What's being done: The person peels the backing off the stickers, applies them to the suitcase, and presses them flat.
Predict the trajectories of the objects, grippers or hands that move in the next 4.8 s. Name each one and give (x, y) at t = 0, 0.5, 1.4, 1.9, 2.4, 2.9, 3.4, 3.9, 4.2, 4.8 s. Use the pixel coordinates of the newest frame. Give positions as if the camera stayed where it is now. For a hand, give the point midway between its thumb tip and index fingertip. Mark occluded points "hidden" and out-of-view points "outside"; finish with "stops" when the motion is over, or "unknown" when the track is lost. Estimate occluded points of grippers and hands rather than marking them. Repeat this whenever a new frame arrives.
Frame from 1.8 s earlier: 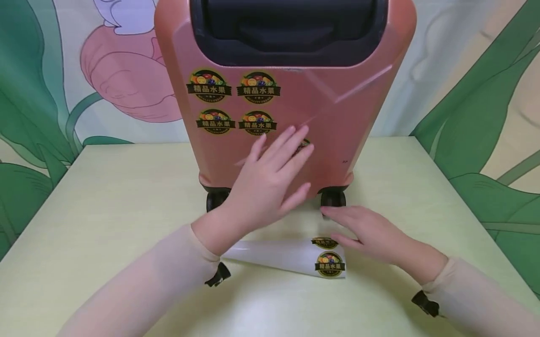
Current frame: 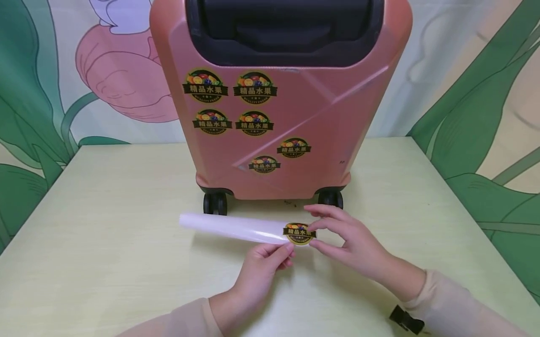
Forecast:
white curled backing sheet: (249, 229) (246, 230) (237, 234) (252, 219) (252, 258) (259, 262) stops
round black fruit sticker: (299, 233) (298, 236) (298, 240) (307, 223) (312, 217) (306, 217) (305, 209) (331, 158) (329, 140) (331, 129)
left hand: (293, 242) (295, 241) (297, 239) (299, 244) (306, 244) (293, 218) (291, 211) (290, 199) (296, 184) (302, 165)
right hand: (305, 234) (299, 241) (299, 236) (310, 216) (316, 211) (307, 227) (317, 210) (341, 171) (342, 152) (344, 141)

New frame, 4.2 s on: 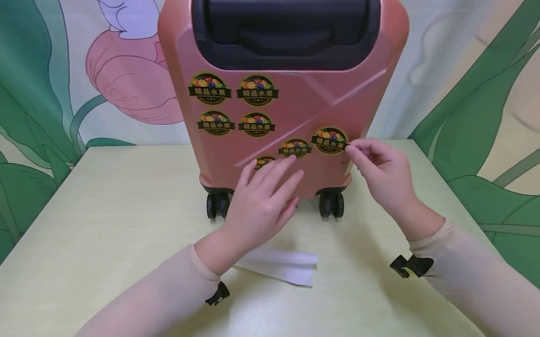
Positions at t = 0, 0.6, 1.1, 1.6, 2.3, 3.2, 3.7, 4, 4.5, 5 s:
round black fruit sticker: (330, 141) (332, 131) stops
left hand: (297, 184) (303, 166) (304, 158) unknown
right hand: (342, 153) (344, 142) (342, 143) (341, 143) (341, 141) (341, 141) (344, 142) (304, 171) (309, 159) (327, 155)

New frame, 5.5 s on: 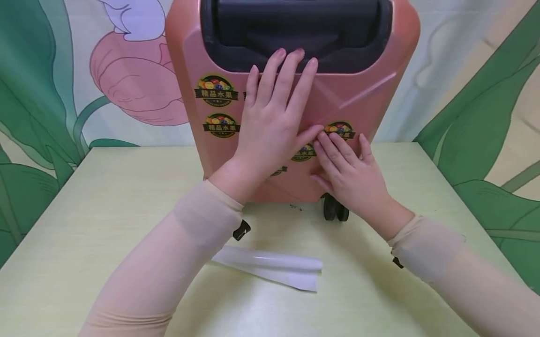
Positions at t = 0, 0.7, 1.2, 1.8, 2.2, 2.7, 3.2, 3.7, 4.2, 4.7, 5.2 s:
white curled backing sheet: (264, 265) (264, 265) (264, 265) (264, 265) (264, 265) (264, 265) (264, 265) (264, 265) (260, 259) (269, 261) (286, 276)
round black fruit sticker: hidden hidden hidden hidden hidden hidden hidden hidden hidden (311, 241) (311, 215)
right hand: (309, 161) (326, 156) (320, 159) (324, 147) (319, 157) (330, 159) (338, 187) (320, 227) (317, 241) (320, 227) (307, 230)

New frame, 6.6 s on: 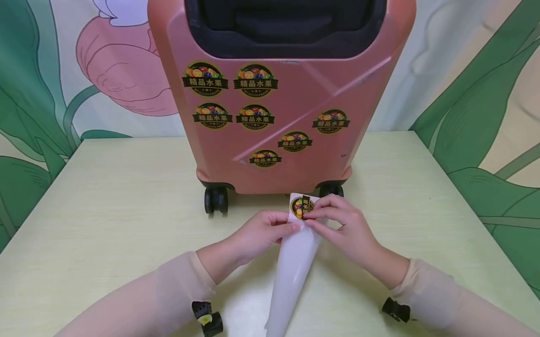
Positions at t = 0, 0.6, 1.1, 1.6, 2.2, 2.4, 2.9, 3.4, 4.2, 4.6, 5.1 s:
white curled backing sheet: (293, 265) (284, 265) (276, 261) (270, 233) (269, 230) (266, 234) stops
round black fruit sticker: (302, 208) (304, 209) (305, 208) (311, 213) (319, 210) (319, 209) (316, 206) (319, 199) (314, 205) (310, 203) (319, 187)
left hand: (300, 222) (297, 225) (293, 225) (283, 219) (288, 220) (293, 217) (308, 214) (308, 210) (299, 208) (295, 204) (289, 188)
right hand: (304, 218) (306, 218) (309, 215) (315, 211) (325, 206) (325, 205) (321, 205) (311, 213) (325, 195) (322, 204) (329, 190)

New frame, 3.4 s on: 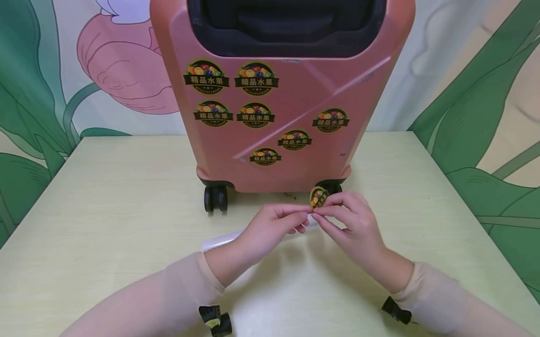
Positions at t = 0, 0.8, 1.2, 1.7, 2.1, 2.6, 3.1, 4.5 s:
round black fruit sticker: (318, 198) (314, 203) (310, 202) (318, 186) (322, 163) (321, 159) stops
left hand: (307, 209) (298, 207) (294, 202) (289, 187) (305, 198) (294, 183) (293, 175) (307, 127)
right hand: (311, 212) (325, 194) (321, 202) (328, 189) (332, 170) (331, 165) stops

